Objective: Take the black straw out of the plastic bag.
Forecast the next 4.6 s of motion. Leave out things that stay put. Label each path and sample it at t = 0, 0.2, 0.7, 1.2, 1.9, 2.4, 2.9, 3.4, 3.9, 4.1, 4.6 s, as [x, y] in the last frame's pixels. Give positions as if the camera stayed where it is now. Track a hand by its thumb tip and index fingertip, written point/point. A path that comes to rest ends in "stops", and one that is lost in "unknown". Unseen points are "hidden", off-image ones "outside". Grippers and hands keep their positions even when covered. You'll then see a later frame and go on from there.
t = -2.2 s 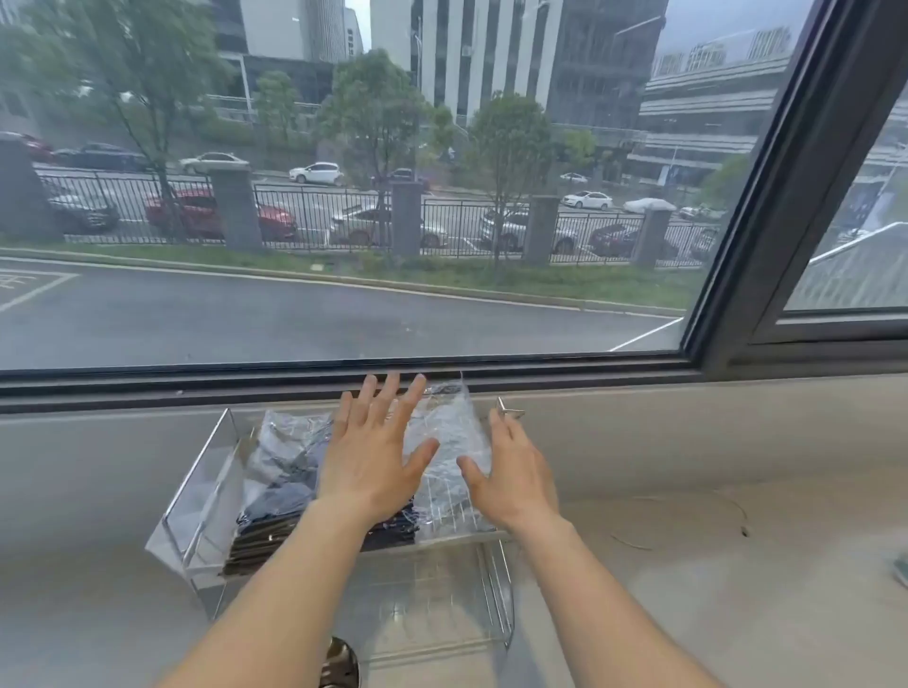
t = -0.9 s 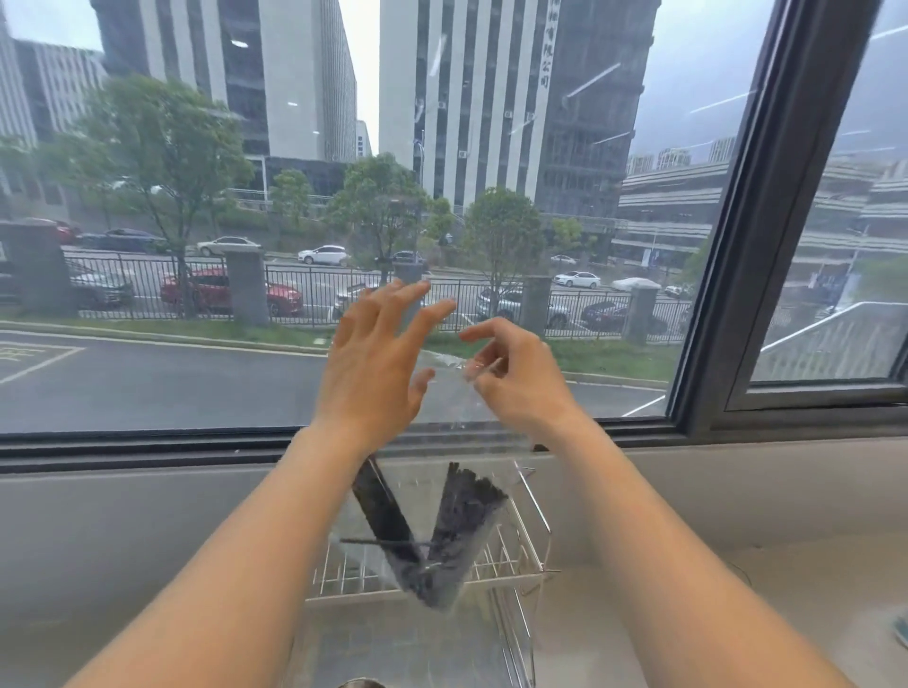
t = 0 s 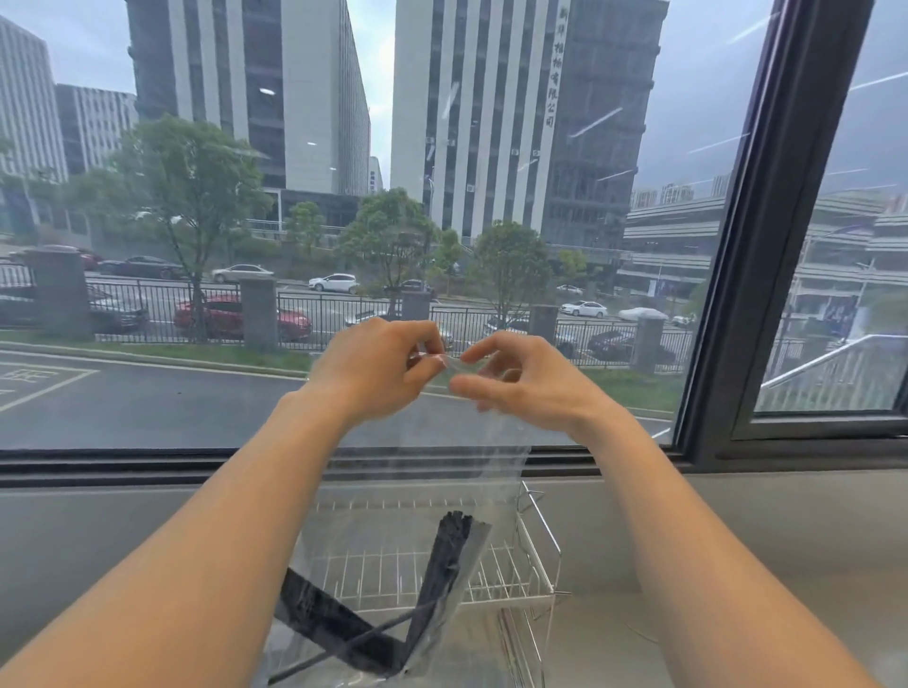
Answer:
clear plastic bag: [404, 511] [395, 501] [430, 483] [432, 483] [291, 386] [362, 392] [389, 406] [393, 420] [407, 411] [429, 410] [420, 400]
bundle of black straws: [390, 624] [390, 589] [434, 581] [440, 585] [377, 564] [463, 497] [424, 488] [424, 499] [439, 506] [445, 507] [451, 494]
left hand: [443, 354]/[437, 360] [440, 355]/[428, 360] [369, 354]/[377, 363] [374, 471]/[376, 447] [403, 332]/[410, 336] [337, 411]/[358, 400] [292, 422]/[330, 412] [285, 423]/[315, 411] [345, 432]/[329, 417] [343, 431]/[333, 417] [381, 446]/[357, 418]
right hand: [451, 383]/[462, 365] [474, 370]/[470, 372] [504, 367]/[499, 375] [511, 345]/[496, 364] [482, 487]/[425, 520] [530, 427]/[516, 422] [498, 398]/[491, 400] [487, 399]/[492, 412] [503, 405]/[500, 396] [511, 403]/[527, 404] [523, 392]/[533, 378]

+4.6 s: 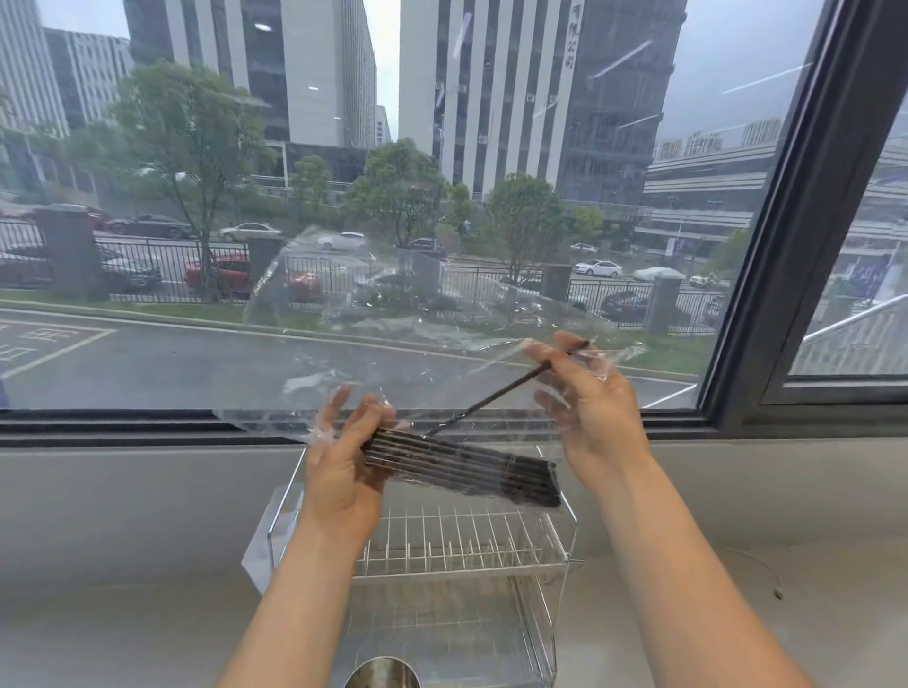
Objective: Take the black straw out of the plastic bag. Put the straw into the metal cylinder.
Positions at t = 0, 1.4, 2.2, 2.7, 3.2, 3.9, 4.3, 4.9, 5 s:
clear plastic bag: [426, 362] [418, 377] [474, 386] [475, 416] [432, 478] [376, 554] [378, 545] stops
bundle of black straws: [461, 468] [456, 479] [522, 486] [555, 477] [516, 497] [474, 550] [451, 579] [432, 622] [426, 635]
left hand: [383, 413]/[357, 381] [314, 397]/[325, 392] [375, 410]/[400, 409] [263, 439]/[290, 445] [370, 429]/[348, 379] [338, 552]/[327, 530] [338, 537]/[323, 517] [339, 532]/[322, 511] [341, 529]/[323, 510]
right hand: [544, 353]/[556, 337] [547, 374]/[553, 345] [514, 469]/[488, 437] [534, 447]/[544, 429] [466, 497]/[473, 474] [419, 558]/[435, 532] [416, 555]/[433, 525] [427, 550]/[441, 521] [427, 547]/[443, 520]

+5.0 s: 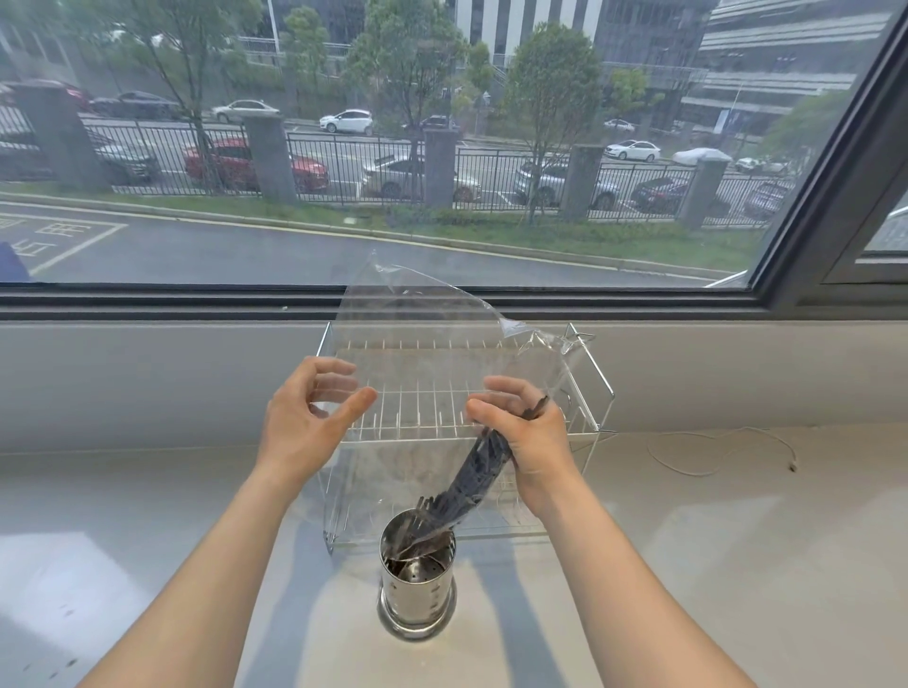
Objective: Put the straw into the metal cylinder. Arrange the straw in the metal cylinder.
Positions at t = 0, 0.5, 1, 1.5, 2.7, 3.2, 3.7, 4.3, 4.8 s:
clear plastic bag: [418, 400] [430, 395] [424, 390] [423, 388] [714, 425] [691, 599] [636, 613] stops
bundle of black straws: [461, 489] [437, 523] [421, 532] stops
left hand: [375, 392]/[355, 374] [379, 404]/[353, 370] [365, 391]/[339, 366] [364, 390]/[339, 374] [376, 425]/[372, 406] [405, 513]/[410, 473] [405, 511]/[404, 508] [401, 519]/[398, 503] [396, 442]/[373, 427]
right hand: [465, 410]/[479, 386] [472, 399]/[487, 378] [467, 397]/[481, 382] [467, 386]/[485, 371] [747, 491]/[750, 496] outside [503, 623]/[503, 640] [453, 520]/[450, 520] [468, 480]/[479, 468]

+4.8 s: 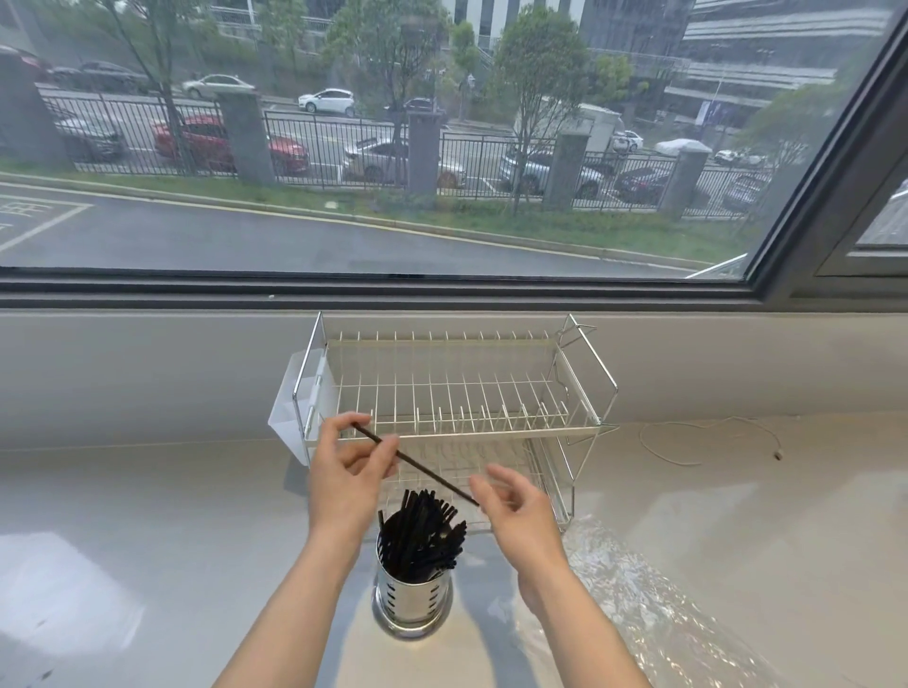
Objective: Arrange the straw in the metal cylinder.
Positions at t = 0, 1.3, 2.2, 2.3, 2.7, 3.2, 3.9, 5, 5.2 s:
single black straw: hidden hidden [464, 444] [449, 454] [449, 512] hidden hidden hidden hidden
single black straw: hidden hidden hidden hidden hidden [392, 487] [443, 428] hidden hidden
single black straw: hidden hidden hidden hidden hidden hidden hidden [401, 483] [404, 420]
left hand: [396, 441]/[372, 424] [389, 493]/[389, 488] [396, 472]/[389, 469] [396, 487]/[402, 471] [418, 493]/[432, 476] [395, 447]/[394, 446] [369, 454]/[365, 456] [402, 443]/[401, 439] [348, 390]/[331, 388]
right hand: [472, 479]/[481, 466] [450, 516]/[438, 506] [520, 422]/[535, 417] [507, 429]/[521, 421] [453, 506]/[457, 503] [455, 489]/[448, 492] [523, 407]/[514, 390] [478, 491]/[471, 477] [460, 460]/[459, 448]

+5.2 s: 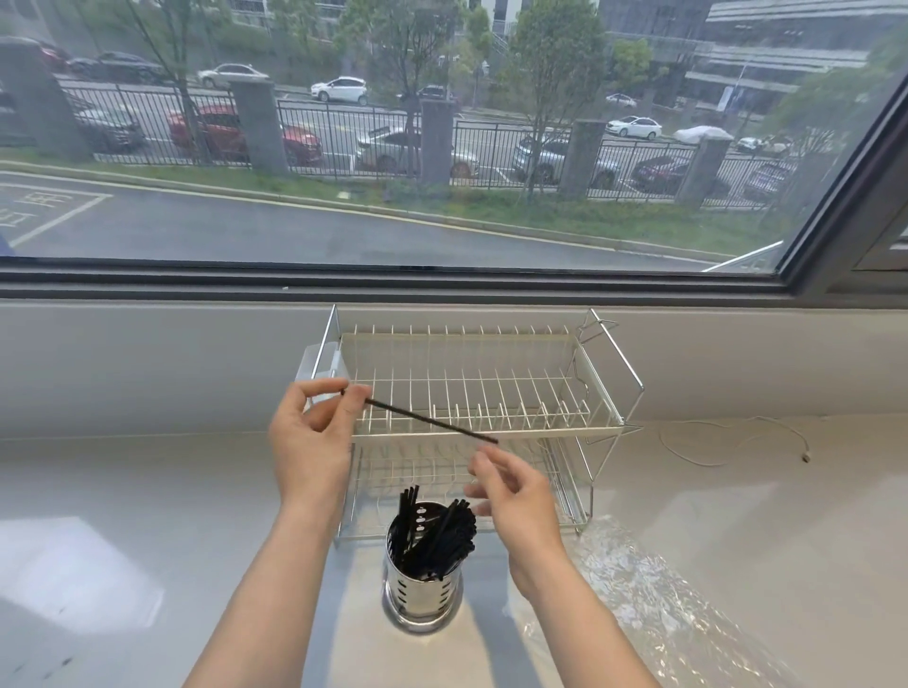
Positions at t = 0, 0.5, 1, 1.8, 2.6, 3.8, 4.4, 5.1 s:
bundle of black straws: [430, 538] [430, 538] [430, 538] [426, 539] [439, 527] [443, 547] [442, 552] [428, 544]
single black straw: [421, 418] [449, 464] [465, 498] hidden hidden hidden hidden hidden
left hand: [363, 386]/[347, 384] [386, 469]/[376, 473] [422, 522]/[415, 470] [384, 497]/[397, 472] [470, 537]/[423, 456] [437, 500]/[453, 498] [452, 499]/[462, 492] [434, 480]/[443, 478]
right hand: [478, 460]/[476, 447] [519, 434]/[526, 427] [485, 459]/[472, 446] [454, 532]/[453, 507] [481, 512]/[462, 498] [457, 516]/[450, 513] [456, 518]/[451, 514] [450, 524]/[462, 520]

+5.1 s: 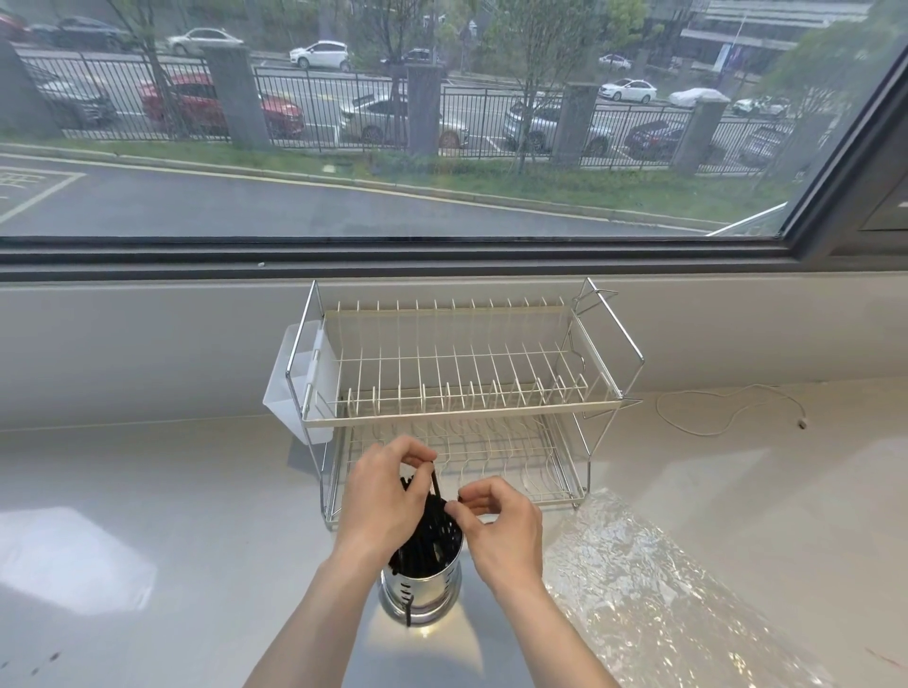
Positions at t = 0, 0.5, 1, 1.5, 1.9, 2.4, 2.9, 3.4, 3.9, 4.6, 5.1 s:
single black straw: [436, 487] [437, 395] [450, 477] hidden hidden hidden hidden hidden hidden hidden hidden
single black straw: hidden hidden hidden hidden hidden [442, 496] [432, 472] [447, 504] hidden hidden hidden
left hand: [426, 461]/[435, 460] [346, 399]/[347, 397] [382, 507]/[401, 469] [378, 501]/[396, 470] [425, 521]/[430, 470] [434, 499]/[447, 468] [420, 435]/[426, 434] [404, 545]/[392, 474] [402, 533]/[402, 484] [386, 511]/[391, 499] [383, 512]/[395, 497]
right hand: [444, 506]/[456, 502] [508, 398]/[514, 390] [451, 462]/[452, 456] [456, 517]/[456, 477] [440, 519]/[438, 508] [445, 506]/[442, 504] [436, 500]/[443, 481] [465, 512]/[461, 506] [450, 504]/[437, 475] [452, 507]/[442, 482] [448, 505]/[439, 496]

